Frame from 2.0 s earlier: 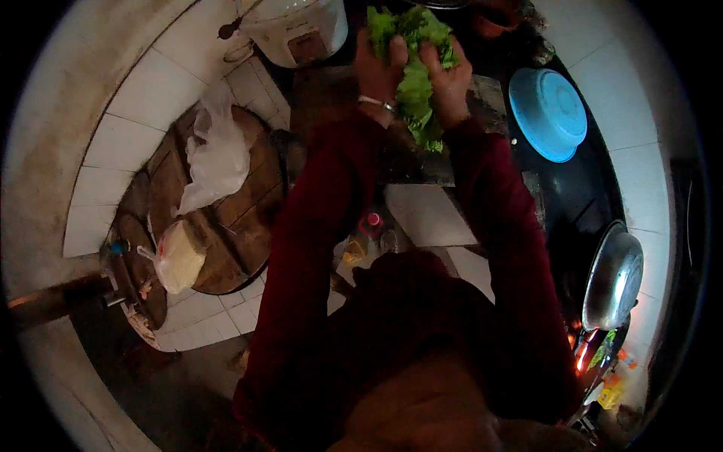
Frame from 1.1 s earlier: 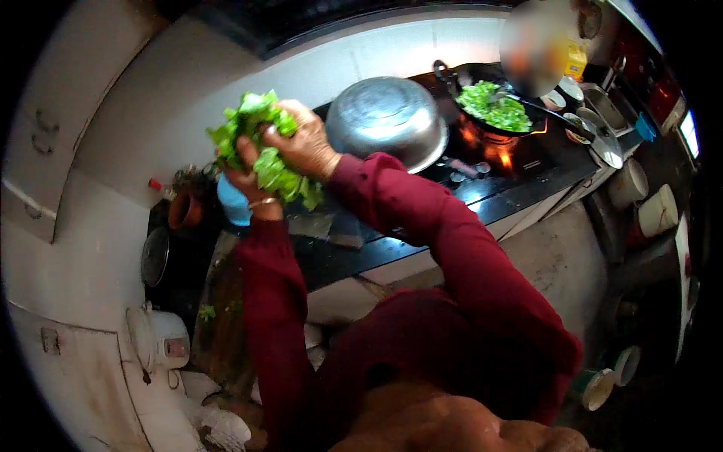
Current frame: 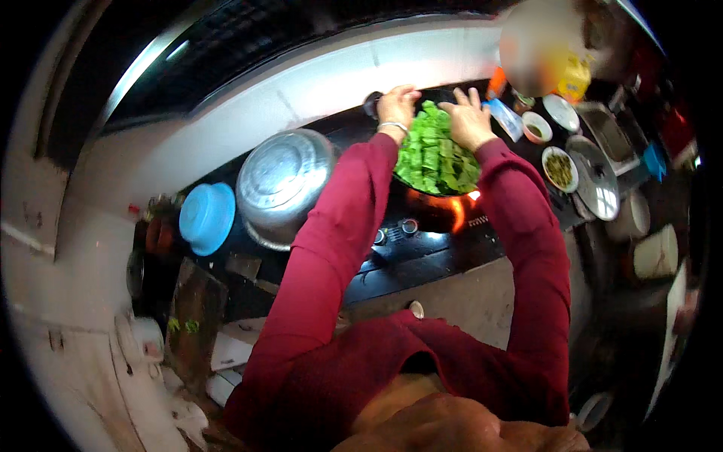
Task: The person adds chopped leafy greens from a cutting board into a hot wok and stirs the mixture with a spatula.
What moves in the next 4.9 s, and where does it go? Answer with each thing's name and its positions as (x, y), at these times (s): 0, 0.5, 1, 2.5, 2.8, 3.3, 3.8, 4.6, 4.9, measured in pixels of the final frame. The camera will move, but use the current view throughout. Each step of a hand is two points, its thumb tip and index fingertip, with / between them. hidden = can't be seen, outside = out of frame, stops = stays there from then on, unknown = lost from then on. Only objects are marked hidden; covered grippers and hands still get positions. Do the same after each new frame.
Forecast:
small handful of leaf pieces: (184, 325) (184, 325) (184, 325) (189, 311) (193, 308) (173, 339) (202, 359) (364, 364) (438, 277)
tiny green leaf scrap: hidden hidden hidden hidden hidden (204, 306) (210, 306) (440, 369) (497, 366)
left hand: (414, 88)/(422, 87) (342, 278)/(350, 278) (187, 307)/(180, 301) (210, 309)/(203, 299) (204, 304)/(204, 299) (181, 332)/(182, 330) (208, 353)/(210, 351) (367, 333)/(373, 328) (432, 236)/(439, 228)
right hand: (462, 116)/(451, 102) (325, 219)/(312, 216) (243, 319)/(243, 317) (200, 302)/(201, 302) (210, 297)/(212, 297) (209, 305)/(203, 303) (213, 311)/(211, 308) (443, 368)/(440, 364) (502, 361)/(500, 360)

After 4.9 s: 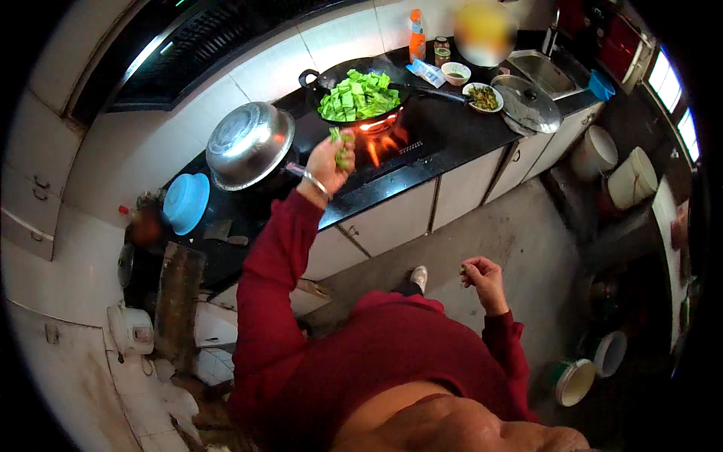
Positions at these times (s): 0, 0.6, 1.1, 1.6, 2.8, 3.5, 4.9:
tiny green leaf scrap: (464, 272) (494, 164) (445, 59) (389, 75) hidden hidden hidden
black-handled metal spatula: (424, 92) (424, 92) (424, 92) (424, 92) (411, 44) (409, 74) (417, 76)
left hand: (342, 140)/(347, 133) (340, 58)/(344, 66) (327, 55)/(327, 55) (375, 118)/(360, 116) (434, 126)/(436, 125) (427, 122)/(432, 121) (426, 123)/(432, 122)
right hand: (468, 265)/(465, 265) (496, 159)/(493, 160) (447, 54)/(444, 54) (395, 74)/(387, 75) (432, 44)/(425, 46) (416, 71)/(413, 71) (446, 81)/(440, 82)

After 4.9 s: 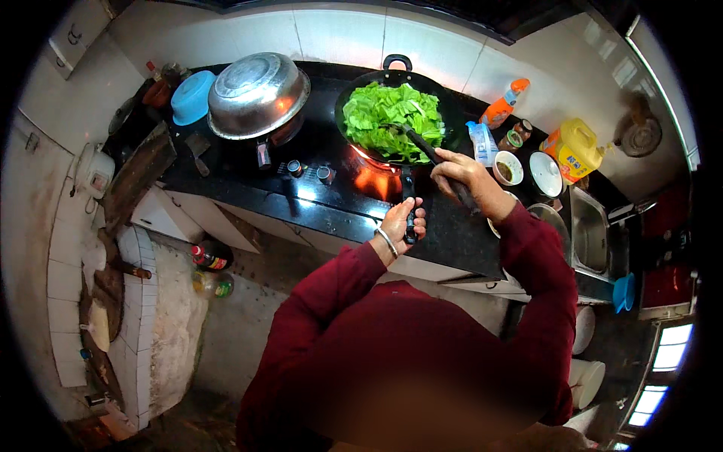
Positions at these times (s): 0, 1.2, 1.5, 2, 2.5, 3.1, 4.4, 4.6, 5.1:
black-handled metal spatula: (430, 155) (449, 111) (431, 143) (412, 142) (395, 148) (411, 110) (405, 151) (410, 171) (405, 139)
right hand: (452, 186)/(444, 183) (463, 114)/(459, 110) (452, 176)/(442, 165) (439, 173)/(430, 157) (409, 178)/(403, 167) (431, 144)/(421, 129) (421, 183)/(413, 174) (438, 205)/(427, 198) (418, 166)/(410, 159)

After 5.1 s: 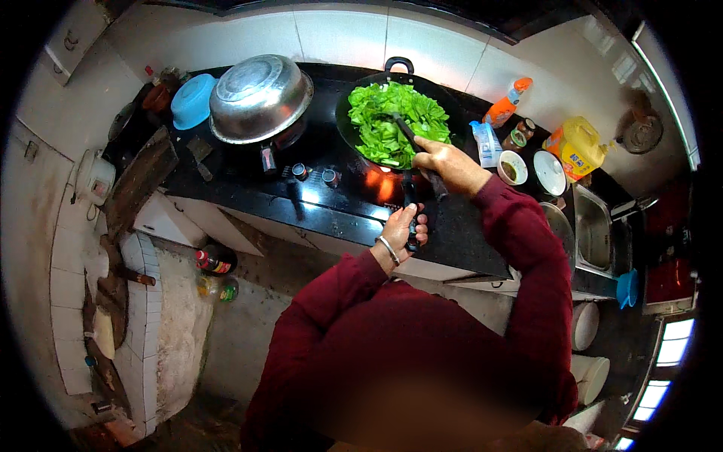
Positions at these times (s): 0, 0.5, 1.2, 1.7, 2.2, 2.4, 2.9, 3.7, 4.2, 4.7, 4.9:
black-handled metal spatula: (413, 142) (467, 104) (448, 126) (459, 146) (451, 95) (431, 91) (430, 161) (439, 156) (450, 122) (442, 166) (440, 157)
right hand: (427, 169)/(419, 163) (478, 115)/(478, 109) (465, 140)/(460, 136) (491, 185)/(478, 175) (470, 91)/(466, 89) (456, 90)/(451, 89) (477, 202)/(462, 200) (457, 191)/(451, 186) (470, 156)/(460, 149) (471, 203)/(465, 203) (468, 196)/(462, 196)

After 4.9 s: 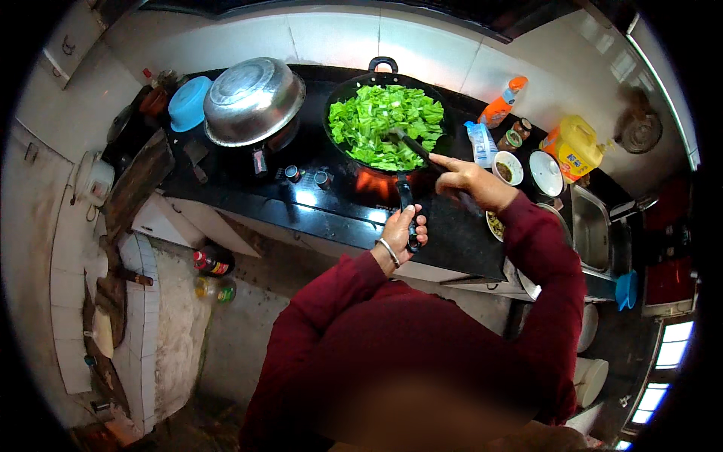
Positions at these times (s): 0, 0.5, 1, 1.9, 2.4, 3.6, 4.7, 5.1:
black-handled metal spatula: (426, 157) (423, 124) (417, 146) (423, 150) (412, 138) (397, 140) (427, 126) (410, 157)
right hand: (456, 196)/(450, 196) (444, 157)/(438, 156) (443, 182)/(436, 179) (455, 189)/(445, 186) (430, 169)/(424, 166) (419, 172)/(411, 167) (438, 137)/(433, 131) (454, 205)/(438, 192)

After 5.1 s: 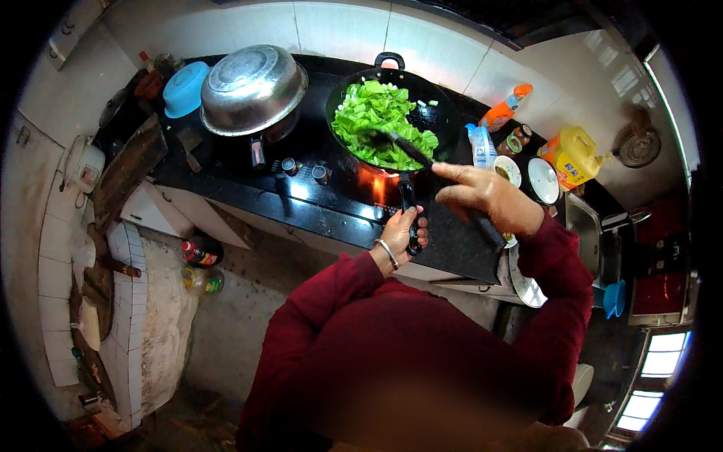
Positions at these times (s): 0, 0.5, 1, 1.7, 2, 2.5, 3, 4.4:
black-handled metal spatula: (424, 159) (433, 128) (422, 173) (415, 136) (429, 154) (429, 101) (445, 119) (430, 119)
right hand: (464, 212)/(449, 198) (450, 161)/(440, 152) (454, 219)/(440, 215) (439, 178)/(428, 171) (455, 201)/(443, 196) (439, 112)/(441, 107) (467, 101)/(463, 112) (447, 103)/(439, 116)

